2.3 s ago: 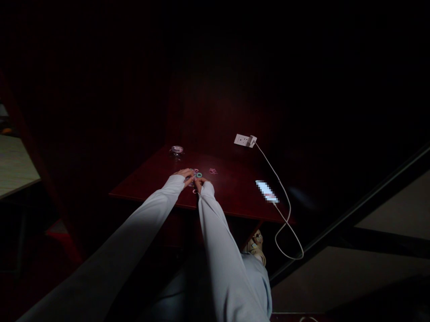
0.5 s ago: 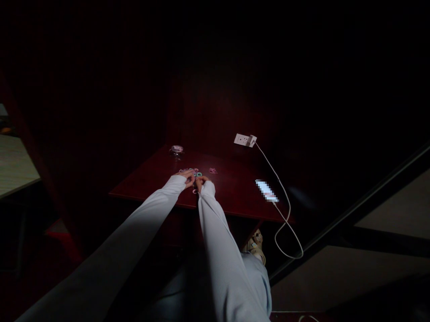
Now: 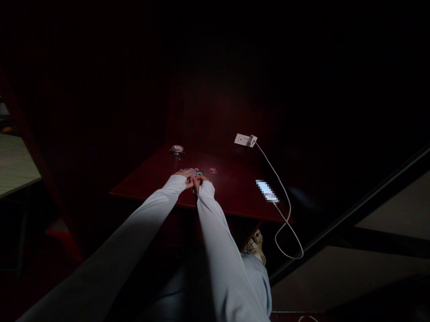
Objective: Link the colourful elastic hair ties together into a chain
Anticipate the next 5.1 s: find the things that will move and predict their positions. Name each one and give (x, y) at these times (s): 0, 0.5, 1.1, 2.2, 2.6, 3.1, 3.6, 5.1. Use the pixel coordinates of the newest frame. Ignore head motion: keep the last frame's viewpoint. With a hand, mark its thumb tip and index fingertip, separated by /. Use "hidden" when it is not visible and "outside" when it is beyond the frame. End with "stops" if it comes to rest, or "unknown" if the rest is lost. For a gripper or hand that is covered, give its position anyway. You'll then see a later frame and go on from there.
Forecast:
right hand: (194, 179)/(193, 180) (192, 177)/(192, 180) (196, 176)/(194, 183) (213, 174)/(204, 181) (201, 174)/(196, 181) (196, 176)/(191, 186) (201, 174)/(196, 181) (198, 174)/(196, 182)

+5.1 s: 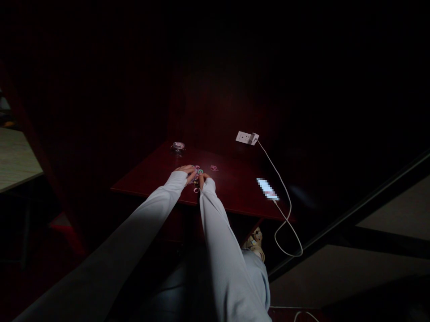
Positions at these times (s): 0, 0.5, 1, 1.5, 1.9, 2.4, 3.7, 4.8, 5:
left hand: (195, 171)/(196, 173) (195, 171)/(195, 174) (195, 172)/(194, 174) (195, 172)/(194, 175) (195, 171)/(195, 174) (194, 172)/(195, 174) (193, 172)/(194, 174) (193, 154)/(193, 158) (193, 156)/(194, 161)
right hand: (199, 171)/(197, 179) (198, 173)/(196, 179) (198, 173)/(198, 179) (198, 172)/(199, 179) (199, 172)/(198, 179) (200, 171)/(199, 179) (200, 172)/(199, 179) (221, 164)/(219, 167) (220, 165)/(219, 167)

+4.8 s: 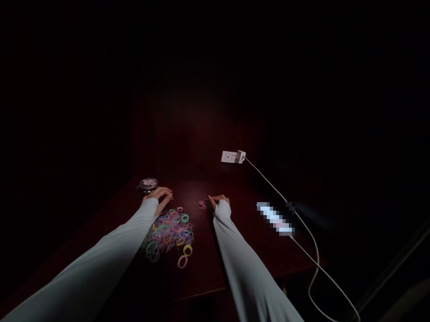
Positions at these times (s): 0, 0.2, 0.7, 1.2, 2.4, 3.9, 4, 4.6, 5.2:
left hand: (170, 193)/(170, 198) (170, 196)/(172, 202) (167, 203)/(174, 205) (186, 224)/(188, 221) (170, 219)/(176, 212) (176, 214)/(180, 213) (176, 214)/(180, 213) (178, 216)/(182, 215) (182, 225)/(180, 222)
right hand: (209, 195)/(208, 200) (208, 196)/(207, 199) (205, 199)/(202, 200) (189, 218)/(186, 216) (184, 221)/(186, 220) stops

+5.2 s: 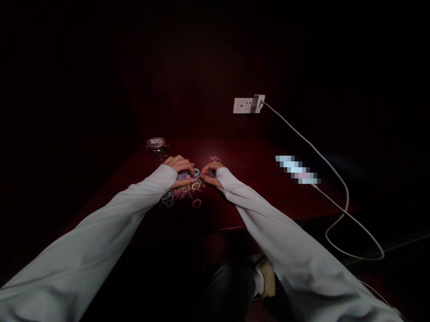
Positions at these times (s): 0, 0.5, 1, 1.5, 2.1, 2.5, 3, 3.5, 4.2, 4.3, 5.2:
right hand: (199, 176)/(200, 175) (199, 176)/(200, 175) (198, 176)/(199, 174) (199, 176)/(200, 175) (199, 174)/(198, 174) (194, 175)/(196, 177) (196, 171)/(197, 176) (196, 171)/(198, 177) (196, 170)/(199, 178) (196, 170)/(199, 177) (208, 165)/(208, 169)

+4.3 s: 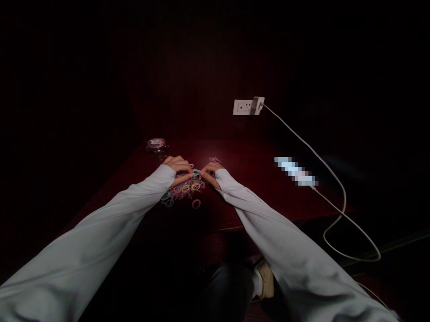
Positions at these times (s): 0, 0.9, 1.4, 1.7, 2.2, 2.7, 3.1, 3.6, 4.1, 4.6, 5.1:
right hand: (195, 170)/(198, 178) (207, 166)/(208, 170) (209, 165)/(209, 169) (213, 164)/(212, 167) (195, 169)/(199, 176) (194, 171)/(197, 178) (194, 170)/(197, 178) (193, 173)/(197, 178) (193, 171)/(197, 178) (193, 171)/(198, 178) (200, 163)/(203, 173)

